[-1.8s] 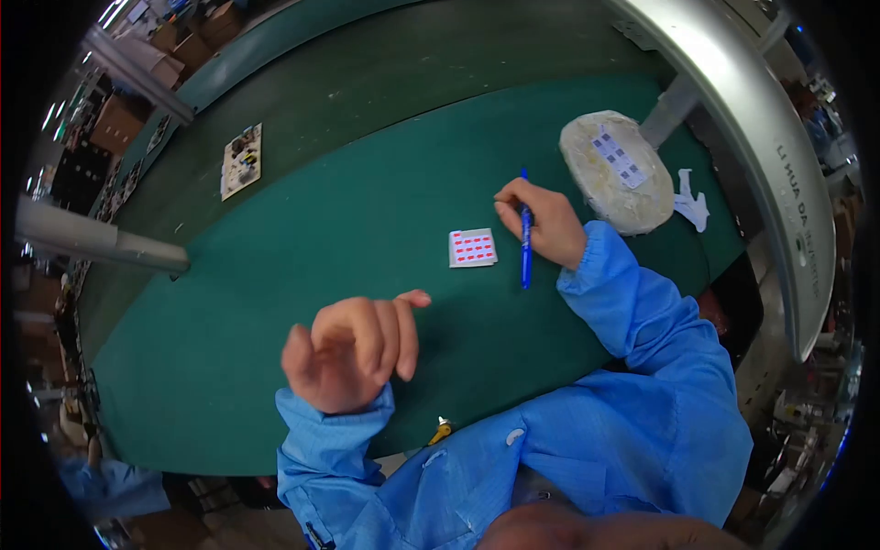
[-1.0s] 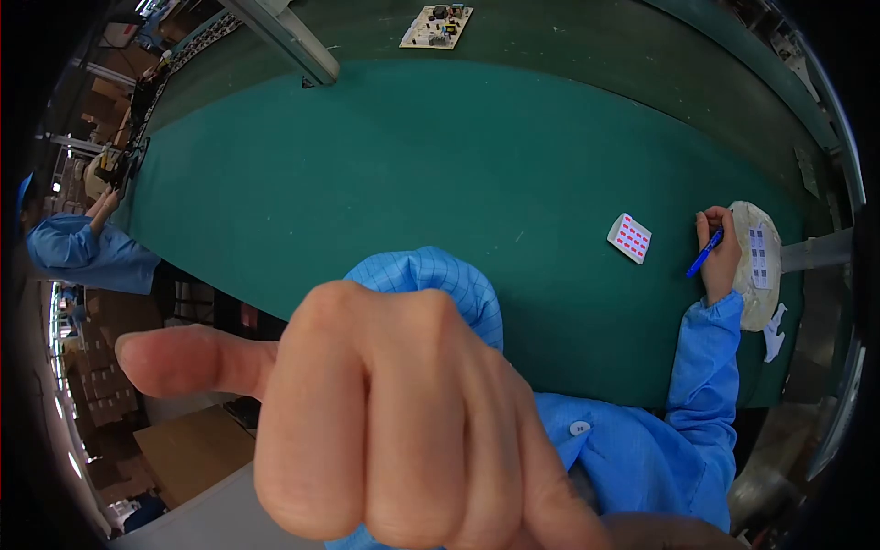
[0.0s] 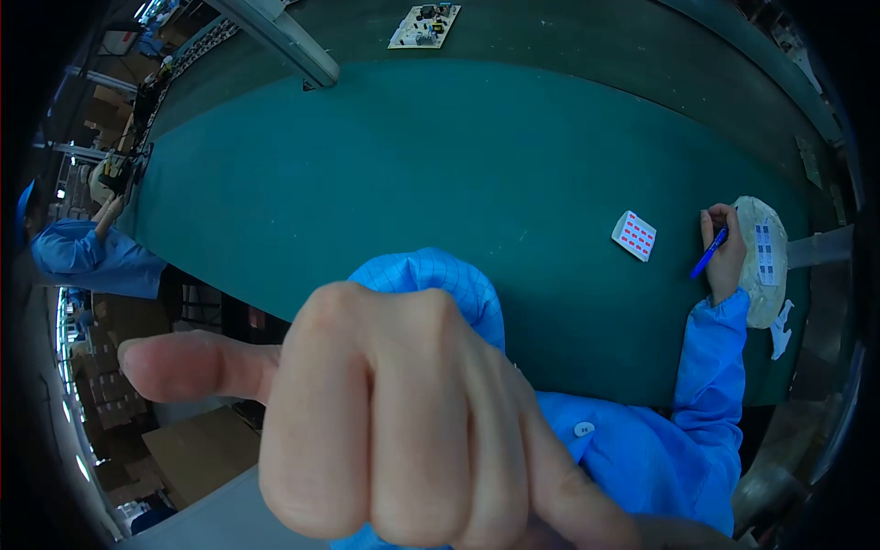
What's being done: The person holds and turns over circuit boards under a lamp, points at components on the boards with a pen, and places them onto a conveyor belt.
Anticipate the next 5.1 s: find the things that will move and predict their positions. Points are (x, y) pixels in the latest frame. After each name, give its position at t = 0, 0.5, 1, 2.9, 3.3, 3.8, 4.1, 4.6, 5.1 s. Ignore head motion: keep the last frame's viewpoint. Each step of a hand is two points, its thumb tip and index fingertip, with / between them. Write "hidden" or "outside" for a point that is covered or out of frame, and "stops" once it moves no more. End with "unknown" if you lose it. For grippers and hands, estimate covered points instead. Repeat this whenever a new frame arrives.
blue marker pen: (710, 253) (705, 254) (706, 256) (789, 143) (789, 154) (791, 156) (782, 146) (760, 129) (729, 114)
beige circuit board with green underside: (808, 161) (808, 161) hidden (796, 133) (798, 144) (797, 140) (797, 143) (751, 112) (718, 94)
left hand: (187, 251)/(293, 472) (364, 31)/(421, 88) (526, 62)/(512, 53) (548, 100)/(545, 103) (547, 108)/(543, 108) (544, 111)/(541, 111) (548, 112)/(545, 112) (555, 114)/(552, 114) (568, 115)/(562, 110)
right hand: (706, 213)/(710, 210) (707, 216)/(713, 215) (707, 233)/(714, 225) (796, 140)/(801, 130) (788, 156)/(796, 149) (791, 157)/(800, 152) (777, 144)/(791, 146) (751, 129)/(756, 128) (719, 128)/(733, 97)

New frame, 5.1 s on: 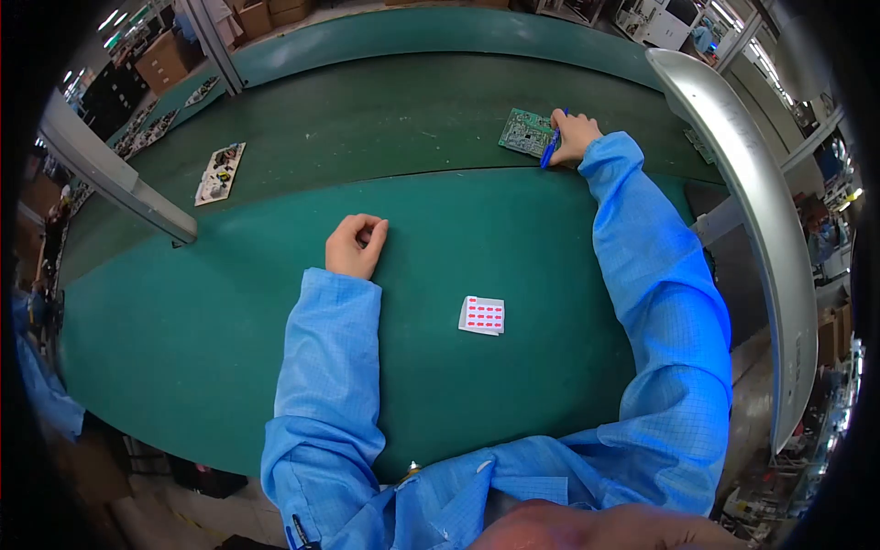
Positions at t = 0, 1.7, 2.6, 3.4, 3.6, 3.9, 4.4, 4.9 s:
blue marker pen: (553, 143) hidden (618, 332) (631, 312) (631, 309) (631, 305) (642, 302) (642, 305)
beige circuit board with green underside: (531, 135) hidden (544, 295) (558, 280) (561, 282) (564, 281) (573, 274) (576, 262)
right hand: (546, 162)/(553, 124) (693, 244)/(703, 233) (593, 307)/(601, 286) (604, 289)/(614, 264) (605, 289)/(615, 263) (606, 284)/(614, 255) (616, 283)/(624, 252) (618, 289)/(627, 257)

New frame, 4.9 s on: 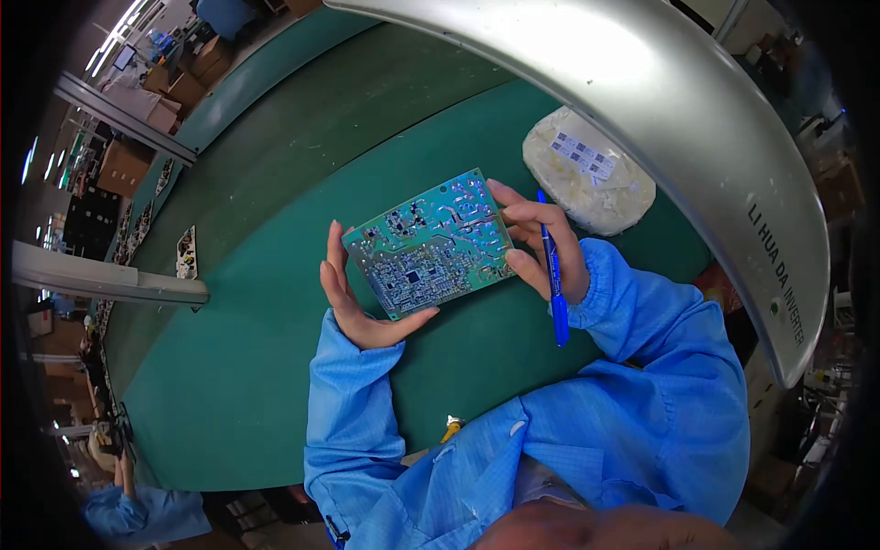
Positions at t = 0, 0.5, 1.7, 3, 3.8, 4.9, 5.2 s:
blue marker pen: (553, 268) (559, 258) (583, 233) (593, 220) (587, 200) (560, 185) (569, 186)
beige circuit board with green underside: (430, 246) (434, 233) (458, 219) (477, 206) (481, 197) (523, 203) (520, 201)
left hand: (434, 312)/(318, 258) (439, 304)/(327, 246) (469, 288)/(355, 218) (477, 275)/(355, 197) (479, 260)/(363, 183) (556, 271)/(460, 154) (555, 259)/(437, 150)
right hand: (511, 255)/(506, 211) (521, 243)/(511, 198) (546, 220)/(537, 176) (555, 229)/(548, 163) (551, 224)/(545, 148) (521, 160)/(513, 152) (529, 161)/(519, 159)

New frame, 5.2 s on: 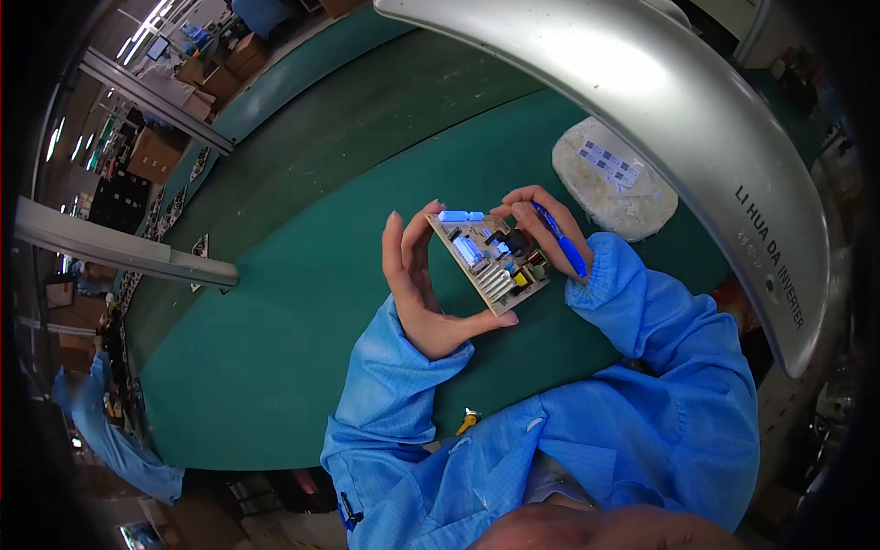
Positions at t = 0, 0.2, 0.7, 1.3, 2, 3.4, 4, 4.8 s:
blue marker pen: (557, 236) (561, 238) (570, 236) (569, 252) (561, 278) (549, 235) (540, 260) (549, 273)
beige circuit board with green underside: (491, 257) (486, 253) (475, 245) (445, 240) (443, 259) (461, 291) (455, 283) (451, 285)
right hand: (514, 208)/(507, 203) (520, 207)/(510, 204) (527, 206)/(516, 210) (522, 248)/(516, 212) (511, 286)/(513, 246) (482, 242)/(491, 239) (498, 232)/(489, 225) (501, 268)/(494, 255)

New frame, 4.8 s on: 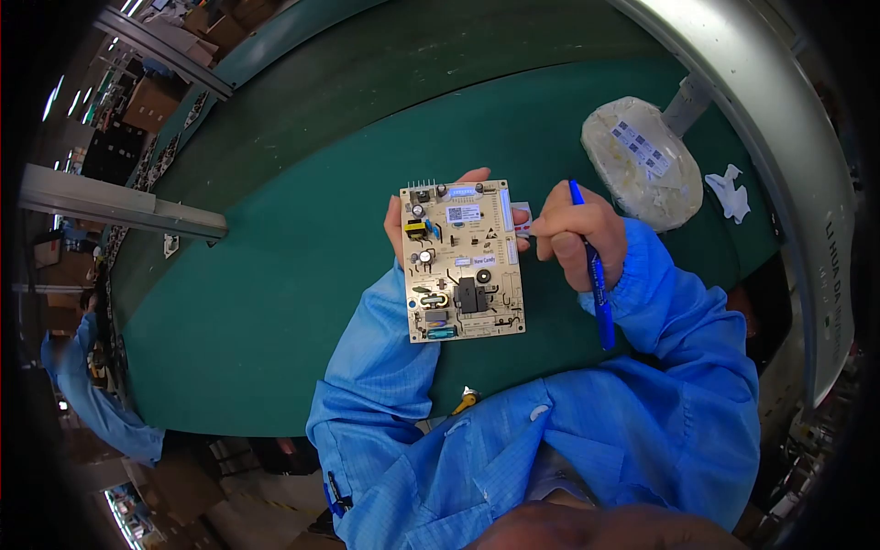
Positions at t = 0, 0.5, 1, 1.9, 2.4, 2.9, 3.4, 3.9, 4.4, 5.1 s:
blue marker pen: (593, 265) (541, 289) (595, 286) (564, 304) (564, 315) (592, 282) (646, 215) (647, 224) (640, 227) (634, 223)
beige circuit board with green underside: (462, 261) (467, 269) (448, 257) (451, 252) (456, 254) (470, 231) (512, 144) (515, 148) (508, 152) (501, 157)
left hand: (387, 187)/(485, 168) (392, 194)/(488, 179) (378, 185)/(470, 170) (368, 191)/(462, 160) (377, 193)/(467, 163) (378, 188)/(460, 158) (500, 237)/(441, 162) (483, 219)/(432, 161) (487, 225)/(426, 164) (485, 229)/(425, 165)
right hand: (532, 251)/(528, 234) (497, 272)/(491, 264) (540, 282)/(548, 266) (512, 319)/(535, 294) (510, 323)/(534, 308) (539, 272)/(558, 254) (604, 168)/(617, 145) (605, 178)/(615, 150) (597, 178)/(608, 152) (596, 171)/(603, 150)

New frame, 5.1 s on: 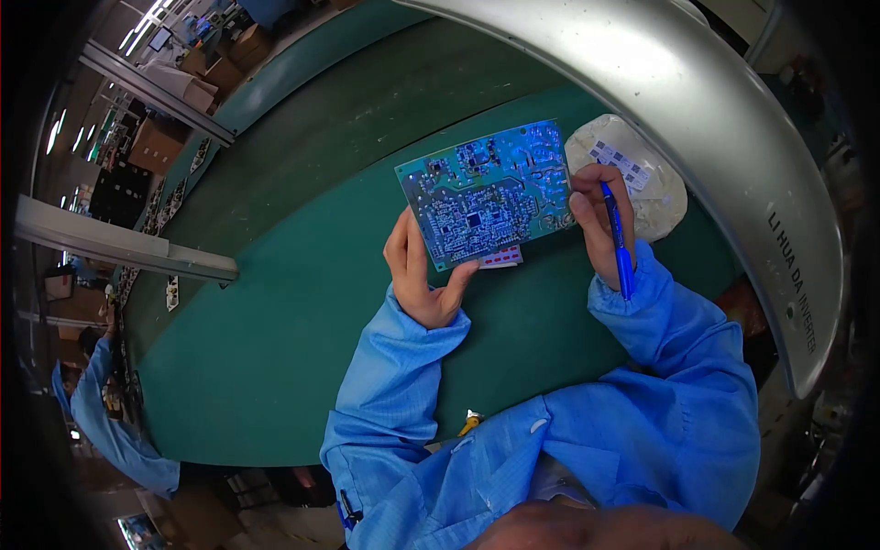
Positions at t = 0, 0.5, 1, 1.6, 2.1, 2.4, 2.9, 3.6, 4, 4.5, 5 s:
blue marker pen: (616, 239) (618, 240) (610, 242) (610, 243) (610, 235) (607, 237) (598, 234) (563, 241) (543, 239) (532, 255) (467, 94)
beige circuit board with green underside: (487, 194) (489, 194) (490, 193) (503, 234) (514, 233) (511, 237) (512, 245) (309, 175) (287, 182) stops
left hand: (479, 261)/(419, 208) (479, 261)/(420, 207) (457, 246)/(437, 199) (444, 304)/(398, 178) (481, 322)/(435, 194) (483, 308)/(444, 196) (484, 304)/(455, 203) (325, 191)/(275, 189) (306, 179)/(256, 197) (322, 195)/(301, 198) (336, 208)/(312, 201)
right hand: (576, 196)/(581, 176) (574, 198)/(580, 172) (571, 208)/(584, 180) (566, 213)/(579, 204) (563, 211)/(578, 189) (560, 211)/(571, 188) (553, 217)/(556, 186) (524, 222)/(517, 194) (508, 223)/(500, 201) (495, 240)/(487, 221) (463, 85)/(478, 79)

